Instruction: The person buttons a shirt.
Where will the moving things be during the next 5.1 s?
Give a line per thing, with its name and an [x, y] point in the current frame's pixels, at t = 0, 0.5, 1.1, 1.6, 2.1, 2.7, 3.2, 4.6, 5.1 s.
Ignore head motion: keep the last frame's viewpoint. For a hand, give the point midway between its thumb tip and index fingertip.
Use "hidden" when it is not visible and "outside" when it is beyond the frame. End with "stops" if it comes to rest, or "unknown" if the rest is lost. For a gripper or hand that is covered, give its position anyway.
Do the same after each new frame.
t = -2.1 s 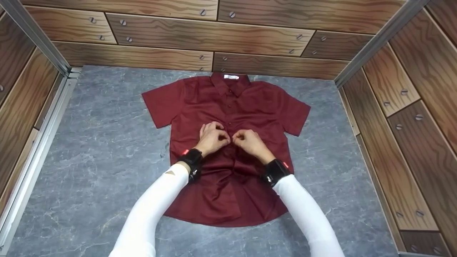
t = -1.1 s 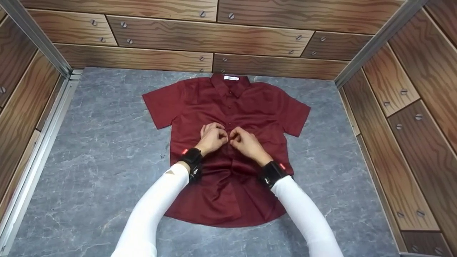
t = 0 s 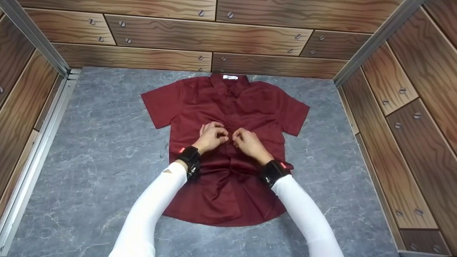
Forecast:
dark red short-sleeved shirt: [229, 147] [229, 147] [229, 147] [229, 146] [229, 146] [230, 146] [230, 146] [231, 132] [230, 135]
left hand: [235, 141] [234, 142] [234, 142] [234, 135] [235, 135] [210, 136] [180, 152] [186, 119] [185, 127]
right hand: [241, 141] [240, 141] [239, 140] [238, 152] [240, 157] [270, 148] [294, 158] [302, 124] [295, 135]

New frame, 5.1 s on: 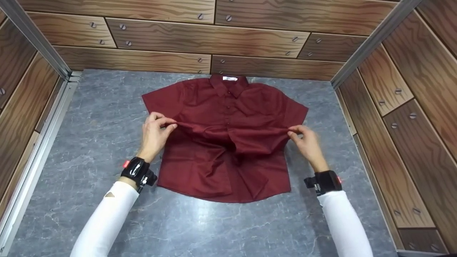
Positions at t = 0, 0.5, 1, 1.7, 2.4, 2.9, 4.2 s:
left hand: [185, 128] [183, 135] [183, 125] [184, 116] [229, 156] [231, 161] [235, 176]
right hand: [293, 135] [293, 140] [291, 129] [280, 116] [252, 149] [254, 160] [244, 167]

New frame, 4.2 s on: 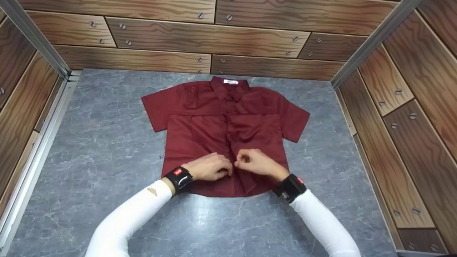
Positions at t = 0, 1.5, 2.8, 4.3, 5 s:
dark red short-sleeved shirt: [228, 136] [230, 146] [231, 152] stops
left hand: [236, 176] [238, 160] [231, 144] [234, 142] [234, 143]
right hand: [244, 167] [244, 160] [238, 146] stops

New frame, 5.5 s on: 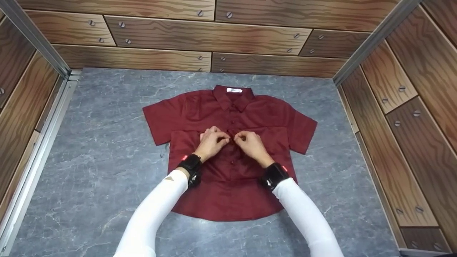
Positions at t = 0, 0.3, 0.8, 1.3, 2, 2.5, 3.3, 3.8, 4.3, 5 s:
dark red short-sleeved shirt: [231, 150] [231, 150] [232, 150] [231, 150] [231, 149] [232, 149] [231, 150] [231, 143] [231, 136] [231, 137]

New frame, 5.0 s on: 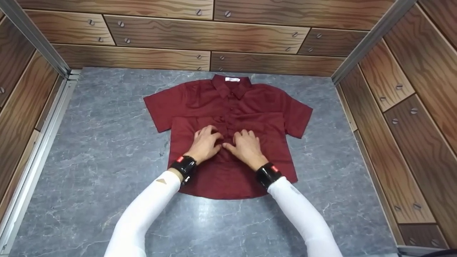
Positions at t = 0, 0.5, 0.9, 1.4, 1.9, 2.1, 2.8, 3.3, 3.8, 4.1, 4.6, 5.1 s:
left hand: [229, 145] [231, 144] [238, 148] [236, 150] [238, 148] [239, 147] stops

